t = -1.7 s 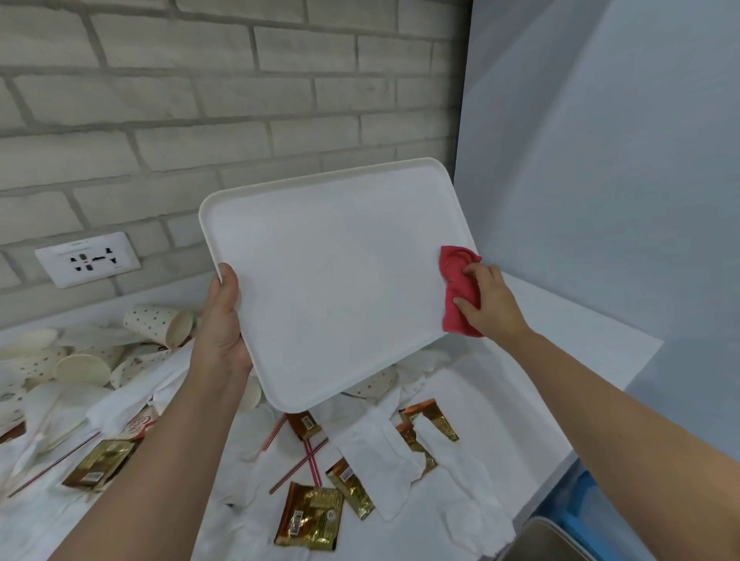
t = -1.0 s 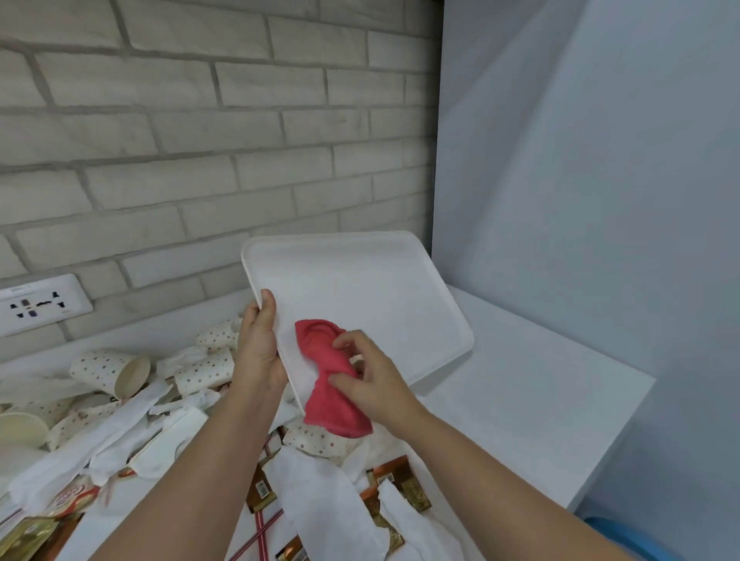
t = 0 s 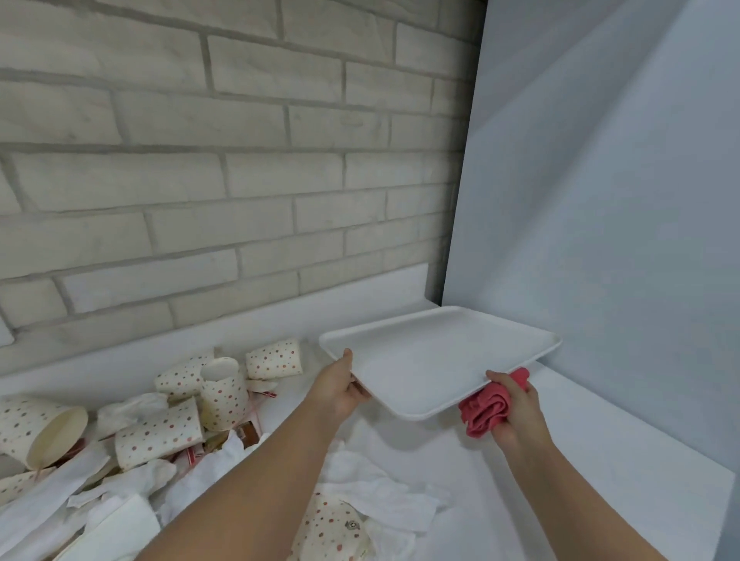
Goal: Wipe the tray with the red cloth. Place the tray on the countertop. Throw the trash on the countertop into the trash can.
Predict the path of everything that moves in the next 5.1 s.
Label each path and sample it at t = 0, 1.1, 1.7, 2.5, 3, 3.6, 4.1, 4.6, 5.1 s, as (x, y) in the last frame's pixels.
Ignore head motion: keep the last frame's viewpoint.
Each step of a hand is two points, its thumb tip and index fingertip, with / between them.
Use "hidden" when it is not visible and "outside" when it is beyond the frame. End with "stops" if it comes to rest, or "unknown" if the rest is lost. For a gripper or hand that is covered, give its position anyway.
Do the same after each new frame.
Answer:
white tray: (439, 356) (401, 359) stops
red cloth: (490, 405) (467, 399) (462, 460) (468, 456) stops
dotted paper cup: (274, 360) (274, 360) (260, 355) (308, 300) (319, 329) outside outside outside outside
white tissue: (379, 492) (379, 492) (379, 492) (354, 424) (430, 373) outside outside outside outside
left hand: (353, 352)/(369, 357) (336, 387)/(323, 365) (280, 367)/(292, 350) (298, 322)/(295, 313) (315, 350)/(303, 338) outside outside outside outside
right hand: (481, 372)/(494, 372) (452, 379)/(456, 347) (425, 442)/(411, 405) (359, 406)/(352, 395) (485, 378)/(462, 353) outside outside outside outside

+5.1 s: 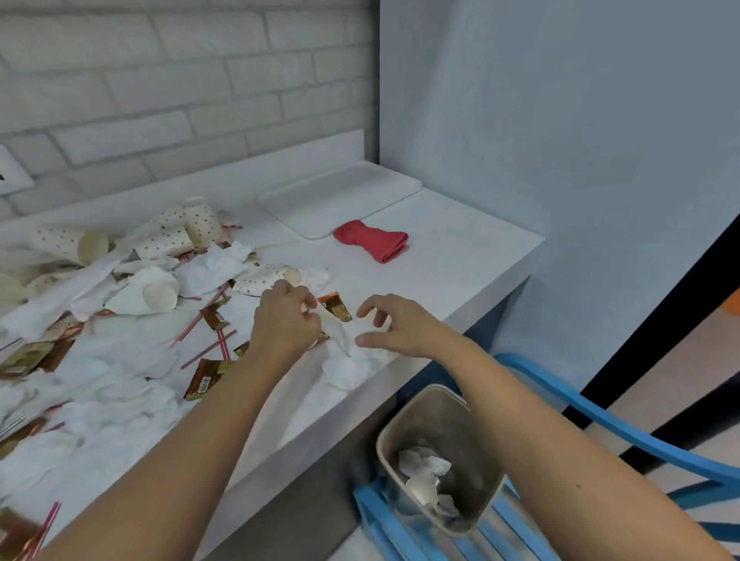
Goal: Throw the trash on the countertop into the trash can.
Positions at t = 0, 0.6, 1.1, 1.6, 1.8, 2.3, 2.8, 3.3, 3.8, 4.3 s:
gold wrapper: (333, 307) (333, 307) (251, 293) (304, 239) (408, 278) (445, 393) hidden hidden hidden hidden
white tissue with gold wrapper: (345, 353) (357, 286) (331, 317) (403, 270) (443, 315) (470, 424) (431, 470) stops
crushed dotted paper cup: (266, 279) (266, 279) (266, 279) (266, 279) (266, 279) (266, 279) (266, 279) (266, 279) (277, 276) (280, 271)
left hand: (310, 309)/(311, 299) (301, 332)/(303, 314) (262, 324)/(263, 303) (299, 251)/(297, 251) (416, 292)/(407, 272) (446, 394)/(450, 378) (444, 389)/(448, 365) (367, 297)/(372, 284) (288, 270)/(252, 258) (292, 267)/(262, 259)
right hand: (353, 340)/(356, 316) (357, 293)/(357, 279) (337, 308)/(347, 297) (403, 265)/(406, 244) (442, 311)/(443, 285) (475, 428)/(479, 414) (465, 422)/(466, 420) (393, 322)/(402, 325) (275, 313)/(316, 270) (333, 294)/(323, 290)

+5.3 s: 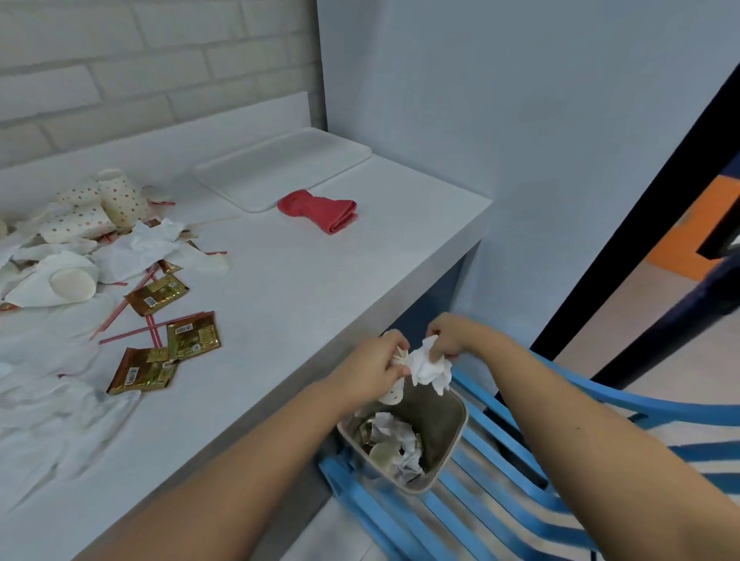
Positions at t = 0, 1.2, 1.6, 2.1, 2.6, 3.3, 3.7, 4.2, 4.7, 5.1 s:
crushed dotted paper cup: (394, 379) (387, 449) (387, 449) (387, 449) (387, 449) (387, 449) (387, 449) (387, 449) (387, 449) hidden
white tissue: (429, 365) (398, 433) (398, 433) (398, 433) (398, 433) (398, 433) (398, 433) (398, 433) hidden hidden
wad of white tissues: (59, 421) (59, 421) (59, 421) (106, 398) (28, 326) (21, 274) (144, 253) (381, 358) (395, 410) (392, 433)
bunch of gold wrappers: (165, 353) (165, 353) (165, 353) (131, 381) (143, 373) (209, 328) (281, 273) (409, 345) (425, 390) (407, 427)
left hand: (411, 364)/(411, 347) (266, 300)/(269, 289) (105, 359)/(74, 348) (42, 430)/(66, 400) outside outside (110, 251)/(107, 230) (372, 333)/(383, 322) (399, 416)/(393, 380) (374, 373)/(389, 371)
right hand: (437, 360)/(431, 351) (280, 317)/(288, 320) (175, 339)/(171, 332) (100, 411)/(67, 353) (153, 375)/(154, 350) (206, 313)/(209, 317) (288, 264)/(283, 268) (417, 337)/(414, 346) (432, 392)/(423, 386) (408, 359)/(401, 364)

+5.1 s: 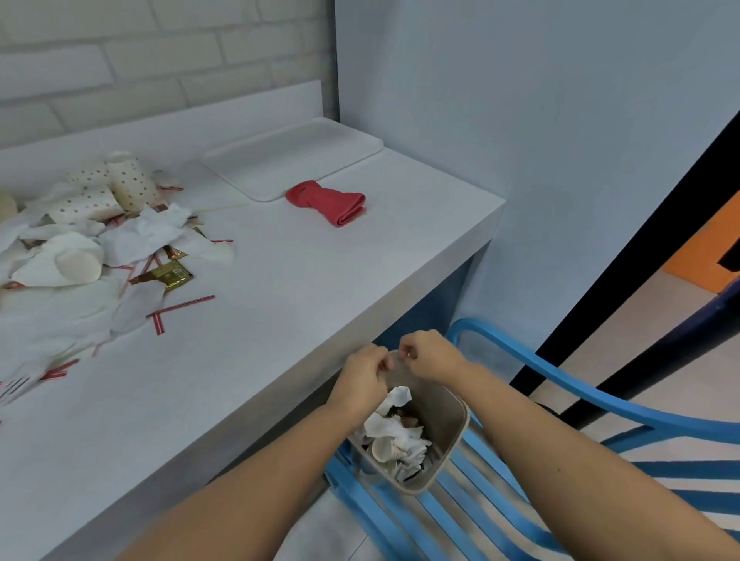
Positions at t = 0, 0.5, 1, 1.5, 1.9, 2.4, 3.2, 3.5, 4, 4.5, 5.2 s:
large wad of white tissues: outside outside outside outside outside outside outside outside outside outside (95, 346)
left hand: (375, 369)/(390, 368) (243, 341)/(265, 344) outside outside outside outside outside outside outside outside outside
right hand: (410, 357)/(402, 362) (264, 311)/(253, 312) outside outside outside outside outside outside outside outside (106, 325)/(101, 312)

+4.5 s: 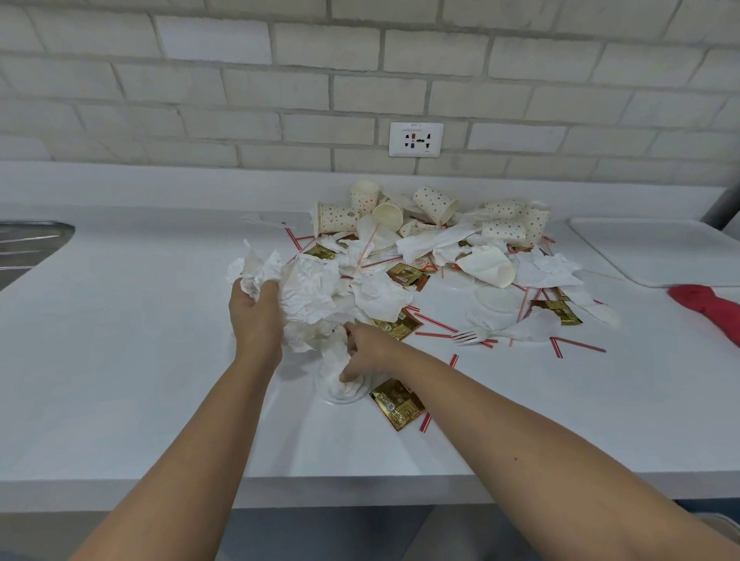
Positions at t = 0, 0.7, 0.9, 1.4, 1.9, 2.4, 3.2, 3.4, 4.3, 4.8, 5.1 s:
large wad of white tissues: (301, 289) (568, 350) (702, 421) outside outside outside stops
pair of red straws: (437, 324) (437, 324) (437, 324) (437, 324) (437, 324) (437, 324) (437, 324) (432, 321) (466, 331) (519, 277) (519, 272)
tissue with plastic fork and straw: (526, 327) (526, 327) (526, 327) (526, 327) (526, 327) (526, 327) (526, 327) (508, 322) (561, 285) (546, 341) (574, 350)
left hand: (272, 282)/(271, 271) (571, 296)/(574, 309) (733, 373)/outside outside outside/(739, 547) outside (441, 358)/(454, 353) (429, 340)/(432, 325) (443, 327)/(453, 321) (498, 297)/(509, 288) (514, 290)/(516, 286)
right hand: (339, 379)/(341, 344) (639, 352)/(645, 342) outside outside outside outside (545, 368)/(526, 353) (523, 343)/(503, 318) (566, 287)/(558, 284) (558, 337)/(565, 336) (588, 347)/(585, 339)

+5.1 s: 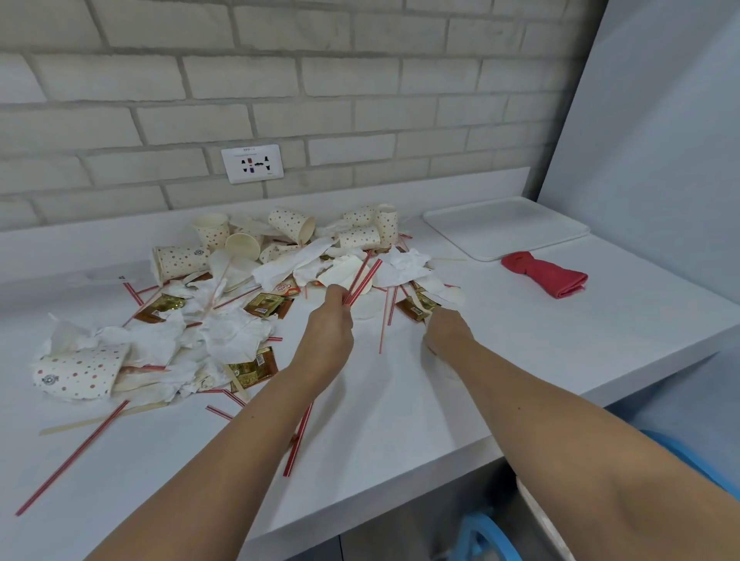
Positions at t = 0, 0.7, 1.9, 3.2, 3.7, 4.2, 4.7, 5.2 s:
pair of red straws: (362, 279) (423, 289) hidden hidden hidden hidden hidden hidden
tissue with plastic fork and straw: (435, 335) (503, 345) (601, 522) hidden hidden hidden hidden hidden
large gold wrapper: (293, 440) (293, 440) (293, 440) (293, 440) (259, 441) (254, 443) (302, 363) (304, 428)
red straws with wooden stirrer: (222, 408) (222, 408) (222, 408) (222, 408) (240, 415) (246, 412) (275, 391) (212, 375)
left hand: (347, 301)/(351, 297) (418, 309)/(423, 315) (585, 472)/(582, 445) (315, 377)/(328, 377) (237, 421)/(246, 401) (232, 418)/(234, 421) (244, 404)/(247, 397) (179, 405)/(179, 404)
right hand: (438, 332)/(438, 324) (503, 331)/(505, 334) (625, 512)/(616, 522) (346, 410)/(344, 412) (249, 447)/(276, 403) (268, 419)/(269, 425) (303, 349)/(291, 366) (293, 405)/(297, 403)

